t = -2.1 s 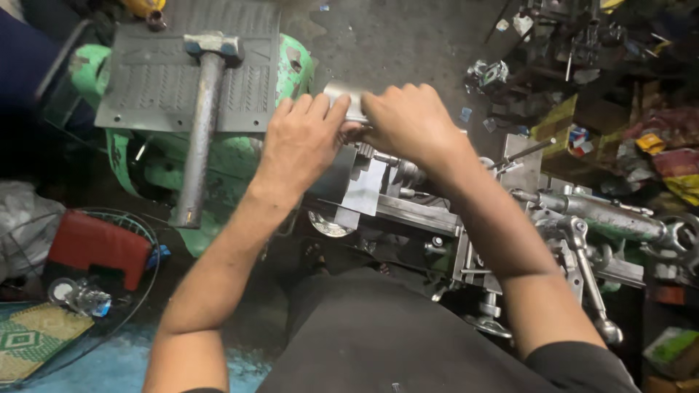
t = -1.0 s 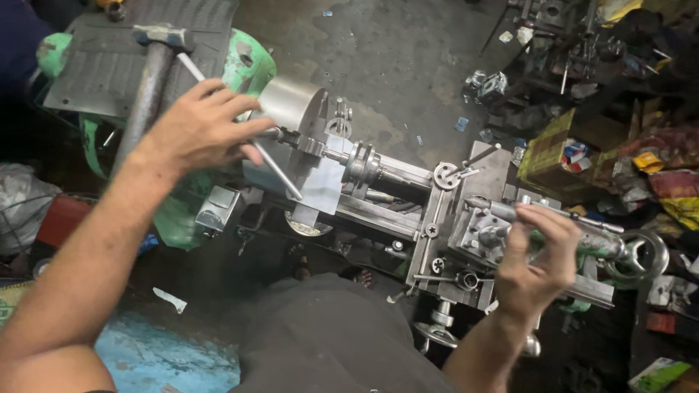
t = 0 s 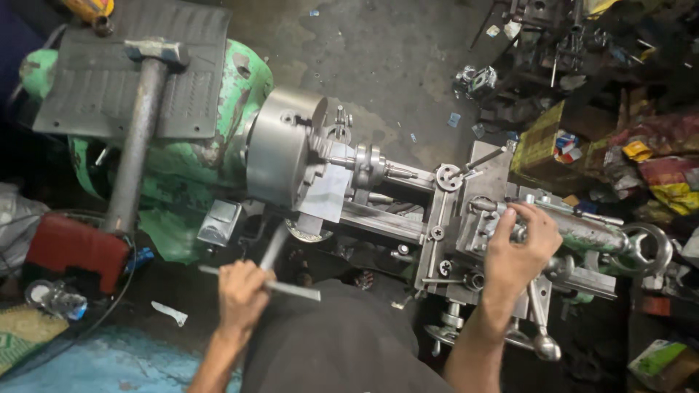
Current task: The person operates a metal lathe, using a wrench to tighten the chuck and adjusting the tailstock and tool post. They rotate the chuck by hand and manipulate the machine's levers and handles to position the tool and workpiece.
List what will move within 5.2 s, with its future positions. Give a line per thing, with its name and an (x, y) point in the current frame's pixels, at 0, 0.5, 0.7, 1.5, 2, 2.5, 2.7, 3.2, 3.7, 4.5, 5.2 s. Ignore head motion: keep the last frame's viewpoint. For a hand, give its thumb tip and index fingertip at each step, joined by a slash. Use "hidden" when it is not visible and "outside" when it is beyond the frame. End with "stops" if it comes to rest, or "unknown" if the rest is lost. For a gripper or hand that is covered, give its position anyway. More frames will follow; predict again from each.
steel T-handle chuck key: (263, 283) (216, 209) (204, 106) (267, 63) (248, 60) (243, 81) (257, 79) (255, 66) (223, 77) (219, 83) (176, 183)
round steel lathe chuck: (284, 148) (272, 154) (272, 154) (272, 154) (272, 154) (272, 154) (272, 154) (272, 154) (272, 154) (272, 154) (247, 120)
left hand: (274, 281)/(272, 279) (218, 174)/(205, 187) (209, 72)/(201, 101) (285, 68)/(278, 60) (291, 82)/(272, 53) (256, 28)/(259, 76) (278, 64)/(270, 56) (269, 84)/(281, 32) (236, 106)/(199, 69) outside/(170, 38) (88, 152)/(113, 169)
right hand: (510, 210)/(512, 209) (382, 195)/(369, 191) (377, 184)/(364, 177) (371, 179)/(359, 174) (371, 180)/(360, 177) (371, 178)/(358, 173) (373, 177)/(359, 173) (370, 181)/(358, 179) (231, 101)/(232, 31) (210, 95)/(256, 79) (219, 220)/(185, 187)

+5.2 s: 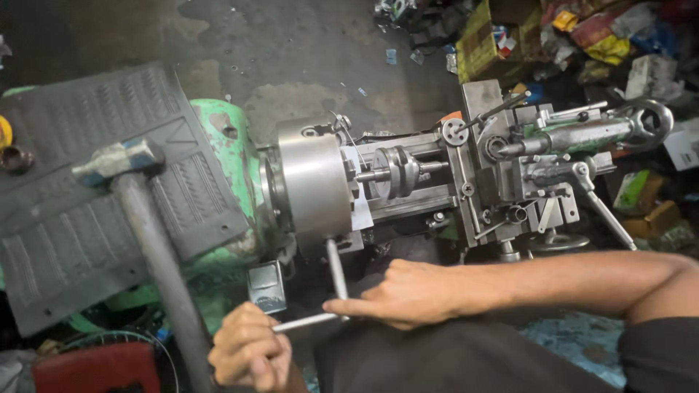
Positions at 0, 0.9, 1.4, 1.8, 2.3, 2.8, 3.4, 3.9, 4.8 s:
steel T-handle chuck key: (340, 310) (363, 315) (411, 258) (373, 274) (333, 312) (333, 260) (390, 310) (432, 302) (430, 301)
round steel lathe chuck: (316, 183) (336, 183) (328, 185) (316, 216) (309, 181) (323, 172) stops
left hand: (266, 351)/(278, 342) (325, 241)/(308, 211) (307, 228)/(311, 228) (292, 316)/(289, 289) (284, 309)/(304, 300) (446, 287)/(413, 285) (315, 283)/(293, 281) (296, 282)/(258, 277) (306, 278)/(282, 272)
right hand: (388, 316)/(331, 302) (382, 329)/(360, 318) (411, 242)/(406, 247) (397, 271)/(366, 268) (346, 309)/(323, 299) (336, 315)/(321, 318) (388, 326)/(383, 331) (432, 307)/(422, 304) (433, 307)/(430, 300)

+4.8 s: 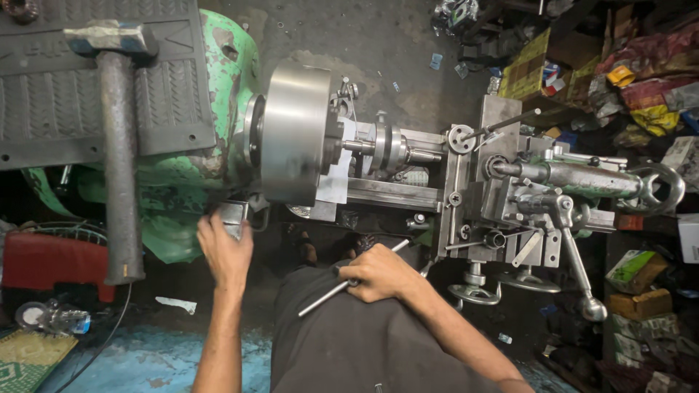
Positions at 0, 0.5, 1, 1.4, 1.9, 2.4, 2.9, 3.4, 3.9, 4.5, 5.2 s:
steel T-handle chuck key: (351, 282) (357, 285) (361, 285) (359, 285) (355, 282) (367, 216) (289, 175) (271, 179) (280, 174) (303, 158) (334, 201)
left hand: (244, 223)/(221, 209) (279, 153)/(273, 124) (278, 122)/(271, 88) (270, 165)/(256, 145) (276, 207)/(261, 184) (272, 197)/(260, 173) (267, 200)/(252, 169) (251, 197)/(271, 142) (288, 175)/(274, 151) (313, 177)/(295, 151) (326, 215)/(321, 205)
right hand: (351, 289)/(351, 280) (357, 292)/(356, 281) (359, 290)/(361, 280) (355, 290)/(357, 280) (354, 289)/(352, 274) (368, 219)/(366, 210) (289, 188)/(290, 166) (256, 187)/(270, 106) (316, 220)/(281, 158) (541, 182)/(550, 163) (545, 194)/(559, 187)

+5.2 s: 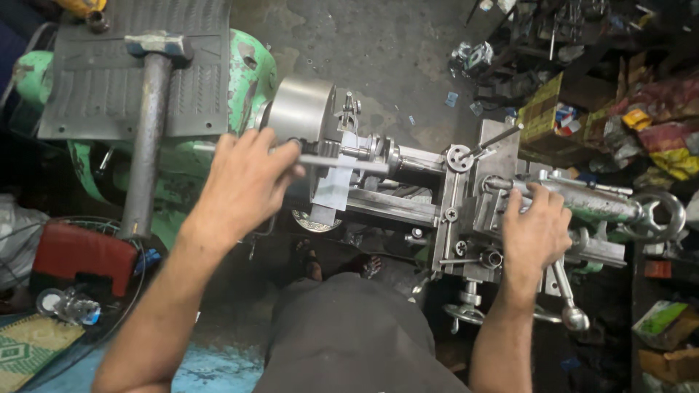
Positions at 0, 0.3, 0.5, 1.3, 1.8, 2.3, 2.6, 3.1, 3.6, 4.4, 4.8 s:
steel T-handle chuck key: (300, 159) (279, 235) (273, 250) (286, 93) (238, 153) (232, 152) (241, 171) (270, 273) (305, 263) (309, 268) (326, 269)
round steel lathe chuck: (298, 133) (295, 130) (288, 131) (288, 131) (282, 117) (290, 111) (296, 131) (296, 131) (296, 131) (296, 131) (292, 136)
left hand: (294, 171)/(289, 161) (271, 247)/(279, 239) (278, 259)/(279, 246) (288, 102)/(283, 100) (214, 121)/(219, 122) (253, 78)/(229, 103) (253, 108)/(249, 112) (216, 198)/(222, 190) (230, 204)/(203, 193) (253, 196)/(243, 177) (264, 122)/(261, 92)
right hand: (514, 192)/(529, 187) (508, 193)/(519, 191) (502, 188)/(515, 184) (492, 194)/(513, 180) (281, 189)/(266, 140) (239, 188)/(246, 139) (255, 216)/(263, 183) (278, 279)/(262, 267) (306, 269)/(297, 258) (310, 275)/(303, 264) (321, 276)/(321, 264)

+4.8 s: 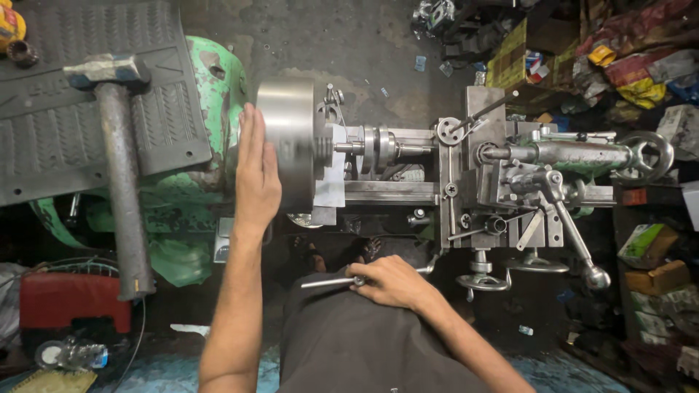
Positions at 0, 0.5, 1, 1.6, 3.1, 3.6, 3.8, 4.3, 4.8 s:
steel T-handle chuck key: (357, 281) (374, 279) (367, 269) (361, 272) (357, 268) (353, 266) (357, 266) (371, 249) (378, 159)
left hand: (268, 144)/(258, 110) (251, 148)/(244, 135) (269, 217)/(264, 210) (255, 194)/(251, 180) (281, 207)/(275, 209) (275, 207)/(261, 194) (259, 197)/(250, 179) (260, 157)/(240, 156) (268, 203)/(259, 188)
right hand: (354, 289)/(351, 277) (367, 289)/(362, 274) (362, 279)/(357, 263) (356, 281)/(351, 269) (353, 276)/(347, 264) (350, 275)/(345, 263) (354, 275)/(348, 262) (373, 258)/(363, 243) (370, 168)/(370, 150)

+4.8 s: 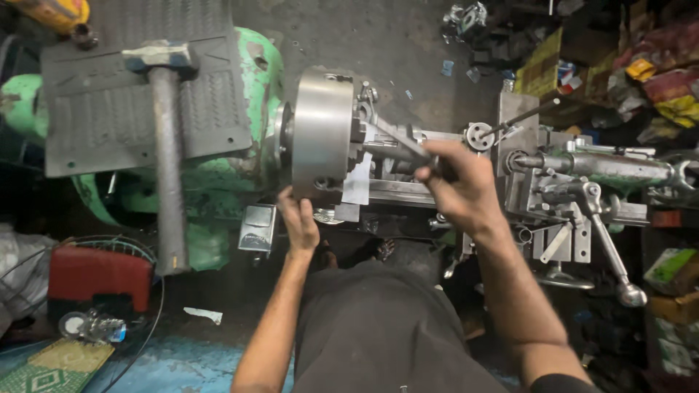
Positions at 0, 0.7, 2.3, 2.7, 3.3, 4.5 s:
steel T-handle chuck key: (426, 158) (340, 162) (205, 144) (165, 141) (285, 249) (293, 254)
round steel lathe chuck: (323, 136) (324, 137) (283, 109) stops
left hand: (304, 196)/(295, 181) (308, 195)/(299, 173) (140, 128)/(178, 148) (128, 109)/(160, 132) (227, 218)/(204, 208) (304, 266)/(298, 268)
right hand: (416, 168)/(420, 149) (350, 172)/(333, 153) unknown

